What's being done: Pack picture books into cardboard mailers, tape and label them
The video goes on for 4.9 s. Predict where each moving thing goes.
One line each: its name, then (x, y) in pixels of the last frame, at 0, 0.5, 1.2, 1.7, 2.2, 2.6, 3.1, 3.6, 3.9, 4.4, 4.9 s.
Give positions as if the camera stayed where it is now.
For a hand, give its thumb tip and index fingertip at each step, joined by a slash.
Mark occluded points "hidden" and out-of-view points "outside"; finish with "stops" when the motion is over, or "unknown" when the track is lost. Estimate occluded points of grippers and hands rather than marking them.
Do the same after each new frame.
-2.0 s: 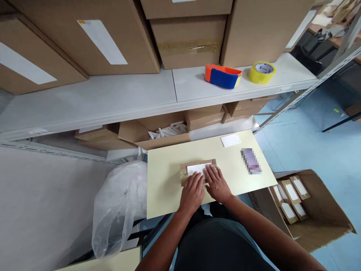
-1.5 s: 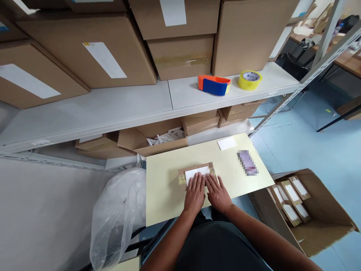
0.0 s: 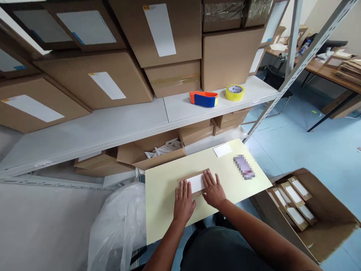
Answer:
small cardboard mailer with white label: (195, 184) (193, 183) (223, 208) (298, 212) (275, 201) stops
left hand: (191, 198)/(190, 182) (188, 187)/(176, 178) (234, 206)/(222, 192) (317, 205)/(313, 193) unknown
right hand: (201, 194)/(199, 177) (200, 191)/(204, 173) (260, 221)/(263, 206) (356, 241)/(358, 240) (316, 233)/(313, 234) (300, 240)/(295, 239) (284, 213)/(280, 213) (270, 200)/(263, 201) (242, 194)/(238, 194) (215, 209)/(215, 192) (216, 215)/(214, 195)

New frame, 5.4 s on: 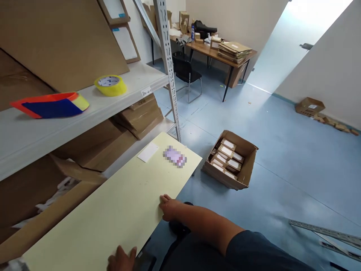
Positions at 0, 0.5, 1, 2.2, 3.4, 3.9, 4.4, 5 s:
small picture book with teal back cover: hidden hidden hidden hidden hidden outside (135, 220) (133, 220)
left hand: (132, 247)/(123, 247) (145, 242)/(133, 241) (145, 243)/(135, 240) outside unknown
right hand: (163, 219)/(159, 207) (154, 216)/(154, 201) (148, 213)/(150, 200) (125, 263)/(132, 245) unknown

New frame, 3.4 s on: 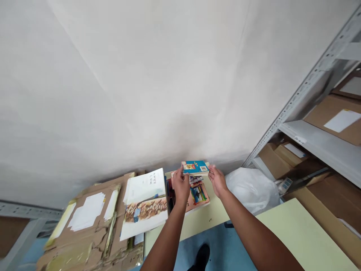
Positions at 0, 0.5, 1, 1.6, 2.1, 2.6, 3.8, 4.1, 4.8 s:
small picture book with teal back cover: (195, 167) (313, 263) outside outside outside outside outside outside outside
left hand: (188, 173)/(185, 163) (290, 243)/(290, 233) outside/(310, 267) outside (312, 269)/(302, 270) (300, 259)/(298, 266) (304, 265)/(303, 269) (309, 269)/(304, 270) outside/(307, 270)
right hand: (214, 164)/(207, 165) outside outside outside outside outside outside outside outside

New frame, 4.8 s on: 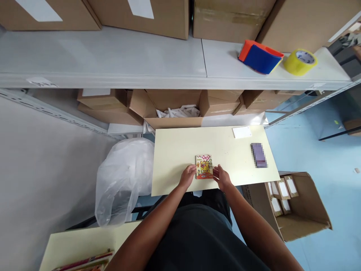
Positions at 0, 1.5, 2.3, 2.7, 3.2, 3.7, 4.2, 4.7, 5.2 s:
small picture book with teal back cover: (204, 166) (204, 167) (193, 167) (195, 169) (199, 169) (204, 169) (192, 165) (197, 165) (191, 161)
left hand: (196, 169)/(196, 166) (196, 170)/(196, 174) (184, 165)/(189, 165) (191, 170)/(191, 165) (191, 170)/(193, 173) (197, 172)/(199, 171) (189, 168)/(186, 161) (190, 171)/(188, 163) (189, 173)/(185, 161)
right hand: (218, 164)/(212, 167) (218, 165)/(213, 168) (210, 169)/(206, 169) (205, 170)/(205, 170) (209, 168)/(207, 170) (209, 169)/(209, 169) (207, 171)/(206, 171) (209, 168)/(208, 167) (198, 164)/(197, 164)

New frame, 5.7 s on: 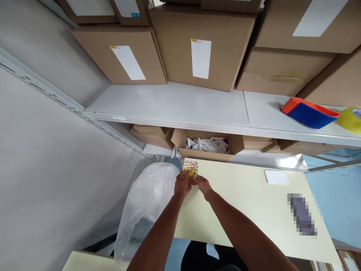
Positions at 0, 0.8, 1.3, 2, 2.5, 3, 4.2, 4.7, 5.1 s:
orange and blue tape dispenser: (310, 114) (310, 114) (292, 159) (274, 203) (275, 207) stops
left hand: (187, 185)/(187, 171) (182, 179)/(184, 166) (224, 223)/(223, 233) (243, 237)/(245, 241) (276, 260)/(268, 251) outside/(245, 263) outside (147, 245)/(151, 233) unknown
right hand: (193, 177)/(192, 178) (238, 156)/(234, 152) unknown

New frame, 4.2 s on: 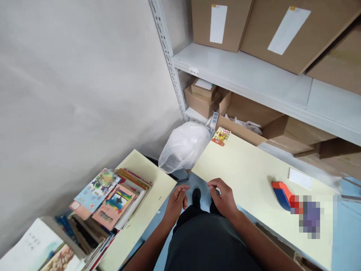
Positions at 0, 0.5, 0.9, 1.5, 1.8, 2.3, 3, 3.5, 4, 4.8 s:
translucent white wrapping sheet: hidden hidden hidden hidden (172, 149) (182, 144) (238, 204) (239, 192) (243, 181) (241, 178)
left hand: (188, 188)/(190, 190) (176, 165)/(178, 161) unknown
right hand: (212, 186)/(207, 186) (212, 187)/(209, 187) (223, 200)/(221, 202) (216, 199)/(214, 200) (220, 198)/(216, 199) (233, 193)/(229, 192) (262, 178)/(253, 177) (266, 174)/(258, 171) (252, 182)/(244, 184) (244, 181)/(239, 181)

